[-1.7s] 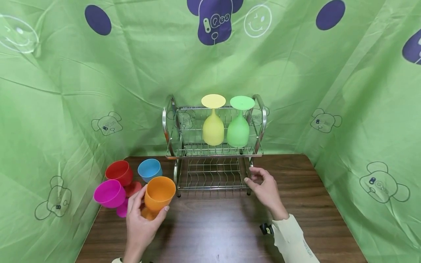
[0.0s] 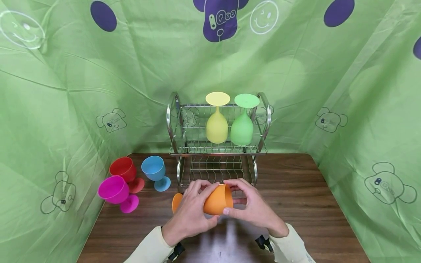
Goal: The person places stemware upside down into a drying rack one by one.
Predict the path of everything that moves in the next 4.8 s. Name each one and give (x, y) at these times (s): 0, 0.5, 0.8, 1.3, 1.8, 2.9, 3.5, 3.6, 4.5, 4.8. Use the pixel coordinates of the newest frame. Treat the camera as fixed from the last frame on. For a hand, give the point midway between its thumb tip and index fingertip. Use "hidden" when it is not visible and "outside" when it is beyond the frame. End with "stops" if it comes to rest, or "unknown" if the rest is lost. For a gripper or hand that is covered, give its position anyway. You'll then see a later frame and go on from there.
orange plastic goblet: (212, 201) (212, 196) (212, 193) (210, 189) (206, 190) (193, 173) (185, 130) (185, 125) (191, 123) (193, 125)
left hand: (218, 202) (217, 197) (203, 191) (199, 194) (200, 190) (188, 172) (181, 126) (182, 121) (188, 120) (190, 122)
right hand: (223, 198) (226, 195) (228, 192) (227, 190) (224, 191) (244, 178) (256, 175) stops

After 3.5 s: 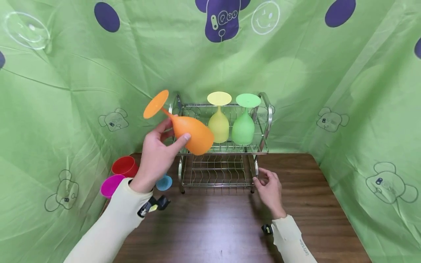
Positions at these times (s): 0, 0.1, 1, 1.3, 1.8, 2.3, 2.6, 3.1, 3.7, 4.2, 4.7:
orange plastic goblet: (187, 129) (187, 125) (193, 123) (194, 125) stops
left hand: (183, 126) (184, 121) (190, 119) (192, 122) (193, 124) (193, 125) (193, 125) (184, 124) (155, 145) (112, 185) (97, 206)

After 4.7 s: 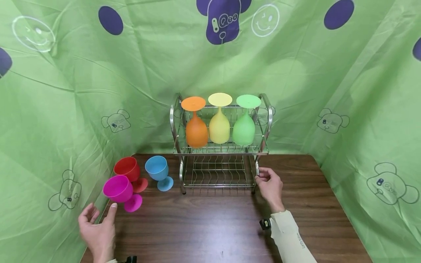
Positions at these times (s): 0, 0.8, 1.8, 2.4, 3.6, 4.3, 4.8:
magenta plastic goblet: (121, 192) (120, 190) (120, 191) (133, 192) (191, 196) (212, 204) (214, 206)
left hand: (100, 205) (110, 196) (113, 194) (127, 196) (190, 200) (216, 206) (219, 208)
right hand: (257, 175) (257, 174) (257, 174) (257, 174) (239, 184) (223, 202) (224, 205)

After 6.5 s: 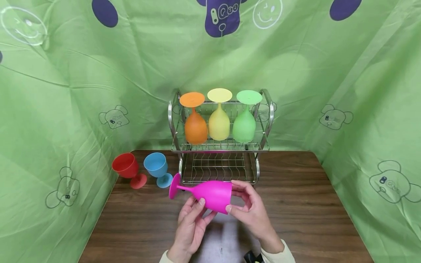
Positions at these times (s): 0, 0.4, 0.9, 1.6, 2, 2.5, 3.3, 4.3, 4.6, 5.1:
magenta plastic goblet: (207, 194) (206, 194) (206, 192) (203, 185) (202, 179) (204, 172) (213, 163) (231, 155) (233, 155) (236, 157)
left hand: (202, 196) (202, 196) (202, 194) (201, 186) (202, 180) (203, 174) (210, 165) (229, 162) (232, 156) (236, 157)
right hand: (228, 196) (228, 196) (228, 195) (251, 177) (258, 173) (257, 171) stops

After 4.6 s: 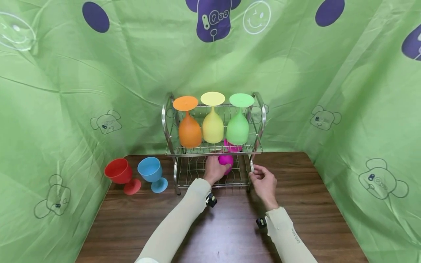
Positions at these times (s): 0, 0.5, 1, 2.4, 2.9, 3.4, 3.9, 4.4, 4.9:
magenta plastic goblet: (227, 157) (230, 159) (231, 159) (239, 168) stops
left hand: (226, 158) (230, 159) (232, 157) (239, 169) (234, 167) (216, 170) (180, 181) (142, 184) (143, 177)

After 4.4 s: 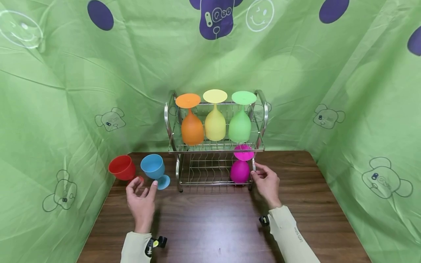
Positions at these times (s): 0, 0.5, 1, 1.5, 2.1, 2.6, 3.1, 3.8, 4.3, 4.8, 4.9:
blue plastic goblet: (155, 170) (155, 170) (154, 169) (153, 168) (150, 171) (156, 178) (183, 187) (216, 198) (219, 200) (217, 195) (217, 194)
left hand: (145, 181) (146, 174) (150, 171) (150, 171) (146, 175) (151, 183) (178, 191) (217, 200) (222, 201) (216, 194) (212, 190)
right hand: (253, 169) (253, 169) (253, 169) (253, 169) (253, 169) (254, 172) (249, 179) (229, 198) (229, 200) (229, 198) (229, 196)

